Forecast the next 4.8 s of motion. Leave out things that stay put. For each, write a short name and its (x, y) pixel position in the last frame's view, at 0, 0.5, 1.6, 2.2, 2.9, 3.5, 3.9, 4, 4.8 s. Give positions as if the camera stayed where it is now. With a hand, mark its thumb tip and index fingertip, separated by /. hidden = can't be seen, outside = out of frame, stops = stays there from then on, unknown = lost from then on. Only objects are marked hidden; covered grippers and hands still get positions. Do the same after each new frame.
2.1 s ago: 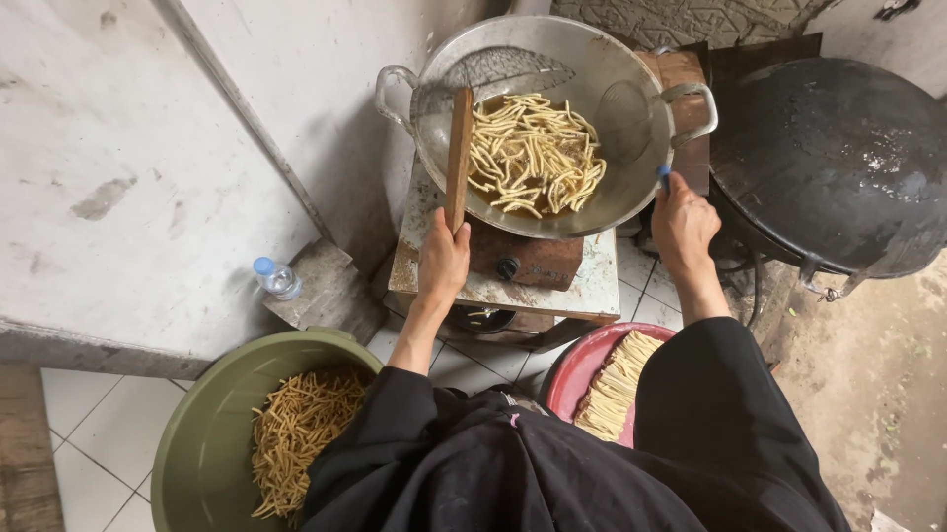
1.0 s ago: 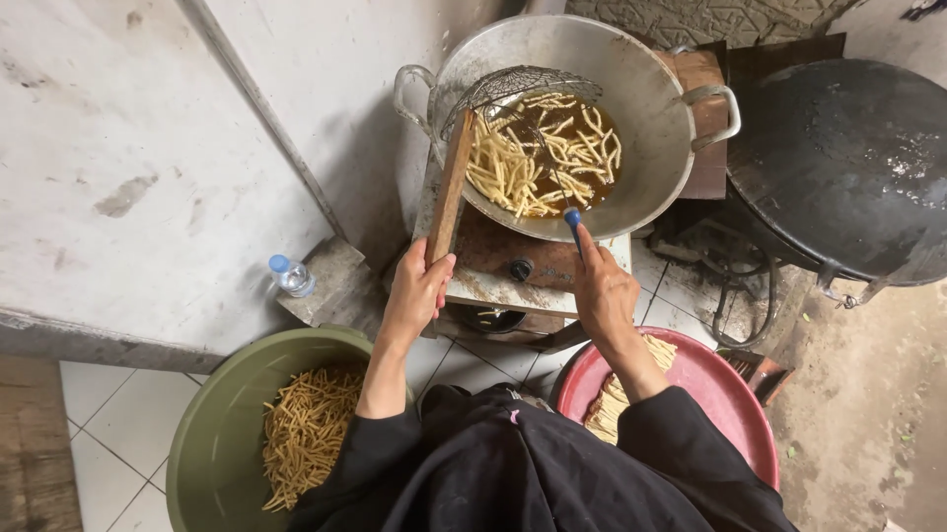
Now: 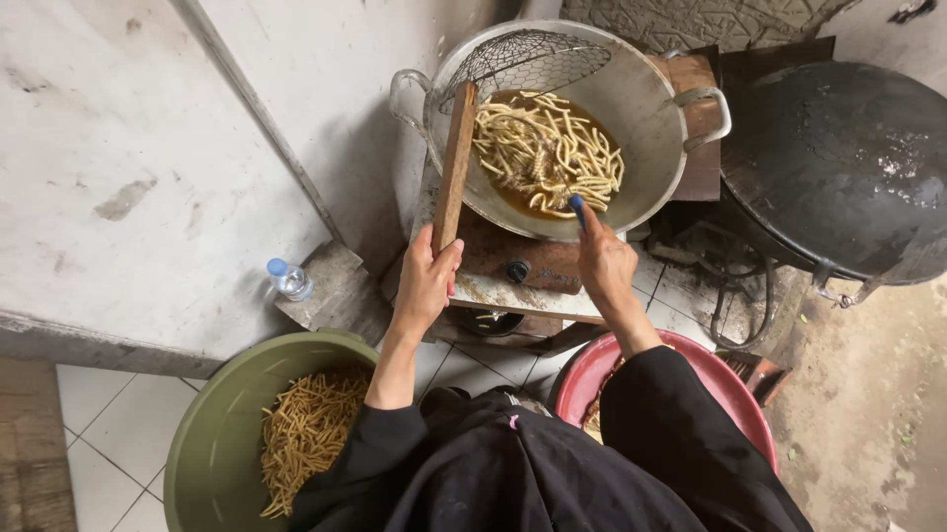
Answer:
large wire strainer with wooden handle: (468, 95) (451, 98) (479, 91) (483, 103) (480, 120) (471, 119) (462, 121) stops
small wire skimmer with blue handle: (562, 180) (639, 153) (609, 167) (587, 174) (594, 186) (598, 183) (591, 182) (588, 185) (589, 192)
left hand: (459, 244)/(458, 245) (461, 234)/(458, 241) (479, 209)/(457, 192) (464, 226)/(457, 211) (439, 262)/(438, 242) (442, 250)/(432, 228) (436, 251)/(429, 229) (435, 251)/(428, 229) (446, 250)/(440, 233)
right hand: (582, 234)/(583, 211) (677, 202)/(681, 186) (657, 169)/(651, 164) (629, 219)/(626, 194) (653, 263)/(647, 233) (642, 249)/(639, 221) (637, 244)/(634, 218) (636, 248)/(632, 221) (632, 252)/(631, 229)

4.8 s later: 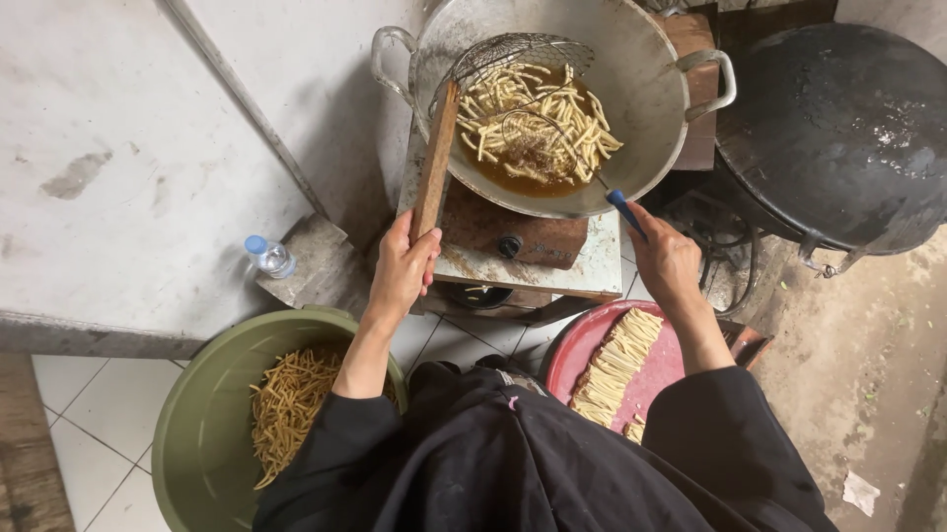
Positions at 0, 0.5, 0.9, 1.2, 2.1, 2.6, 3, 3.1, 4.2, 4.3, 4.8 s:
large wire strainer with wooden handle: (450, 92) (445, 88) (431, 82) (478, 113) (487, 139) (476, 141) (478, 141) (476, 142) stops
small wire skimmer with blue handle: (586, 166) (570, 179) (623, 157) (632, 110) (602, 140) (602, 141) (591, 142) (591, 144) (576, 139) stops
left hand: (437, 232)/(429, 212) (442, 223)/(437, 210) (441, 196)/(448, 191) (467, 193)/(482, 188) (472, 216)/(489, 207) (465, 216)/(483, 208) (466, 217)/(483, 210) stops
right hand: (630, 230)/(629, 206) (627, 207)/(623, 201) (667, 206)/(664, 196) (642, 186)/(648, 160) (635, 215)/(636, 186) (636, 217)/(641, 185) (622, 214)/(625, 186) (623, 217)/(626, 187) (602, 212)/(606, 184) (595, 215)/(599, 187) (595, 215)/(601, 185)

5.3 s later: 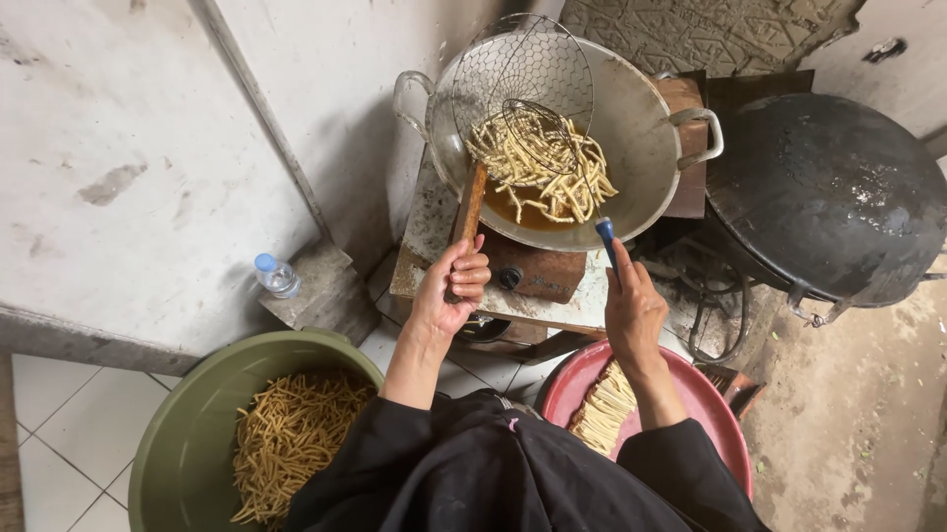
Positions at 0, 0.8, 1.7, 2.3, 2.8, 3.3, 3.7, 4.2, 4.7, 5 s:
small wire skimmer with blue handle: (584, 186) (594, 170) (580, 172) (572, 177) (574, 180) (580, 164) (583, 174) (571, 172) (577, 186) (583, 182)
right hand: (607, 273)/(612, 243) (617, 253)/(626, 225) (603, 249)/(608, 219) (603, 257)/(605, 229) (609, 263)/(598, 229) (602, 247)/(609, 211) (602, 254)/(610, 223) (597, 250)/(602, 217) (605, 268)/(609, 237) (608, 266)/(615, 235)

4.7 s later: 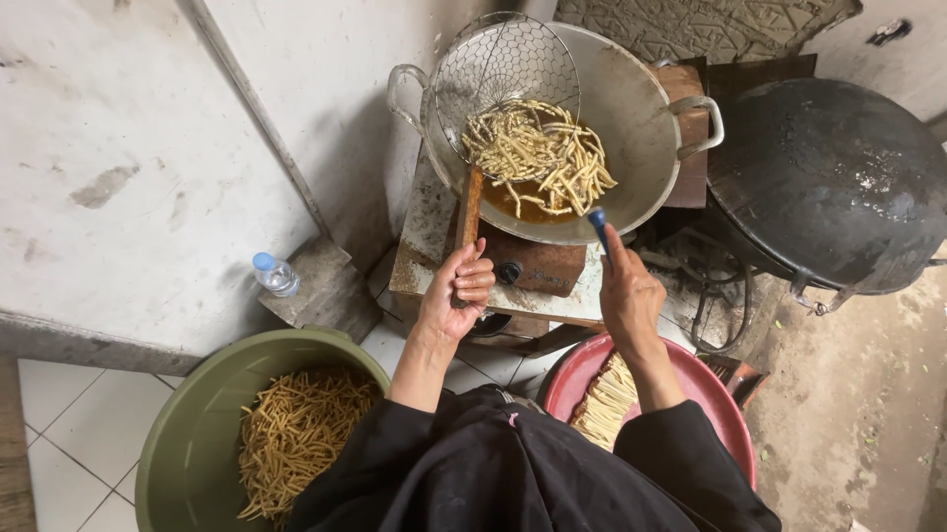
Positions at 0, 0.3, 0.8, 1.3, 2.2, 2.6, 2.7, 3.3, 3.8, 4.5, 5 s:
small wire skimmer with blue handle: (574, 180) (579, 176) (564, 173) (569, 176) (572, 170) (567, 169) (566, 169) (565, 170) (557, 174) (541, 184) (557, 163)
left hand: (470, 249)/(483, 240) (472, 249)/(482, 242) (481, 256)/(492, 248) (482, 254)/(493, 245) (483, 253)/(492, 244) (487, 257)/(497, 247) (488, 258)/(497, 247) (486, 259)/(495, 248) (493, 262)/(501, 251) (494, 262)/(502, 252) (484, 253)/(492, 244)
right hand: (604, 263)/(606, 231) (607, 261)/(613, 229) (590, 250)/(595, 219) (595, 256)/(601, 225) (593, 249)/(601, 219) (585, 246)/(592, 217) (584, 245)/(591, 216) (581, 243)/(588, 216) (562, 252)/(571, 223) (564, 256)/(565, 222) (586, 241)/(589, 206)

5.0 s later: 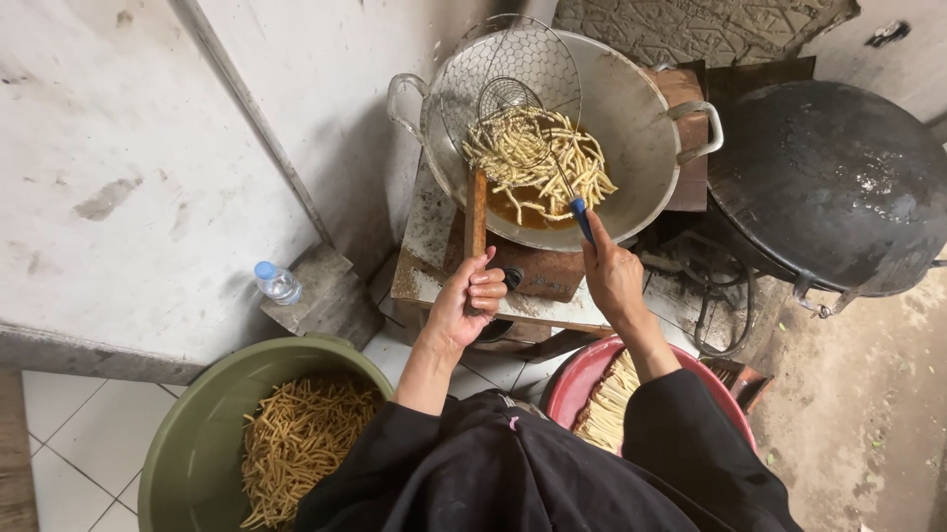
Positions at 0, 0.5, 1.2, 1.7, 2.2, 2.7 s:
small wire skimmer with blue handle: (556, 168) (574, 178) (563, 180) (572, 181) (561, 181) (557, 184)
right hand: (587, 246)/(589, 211) (597, 256)/(603, 226) (581, 257)/(586, 227) (589, 256)/(596, 228) (580, 260)/(585, 229) (575, 263)/(581, 232)

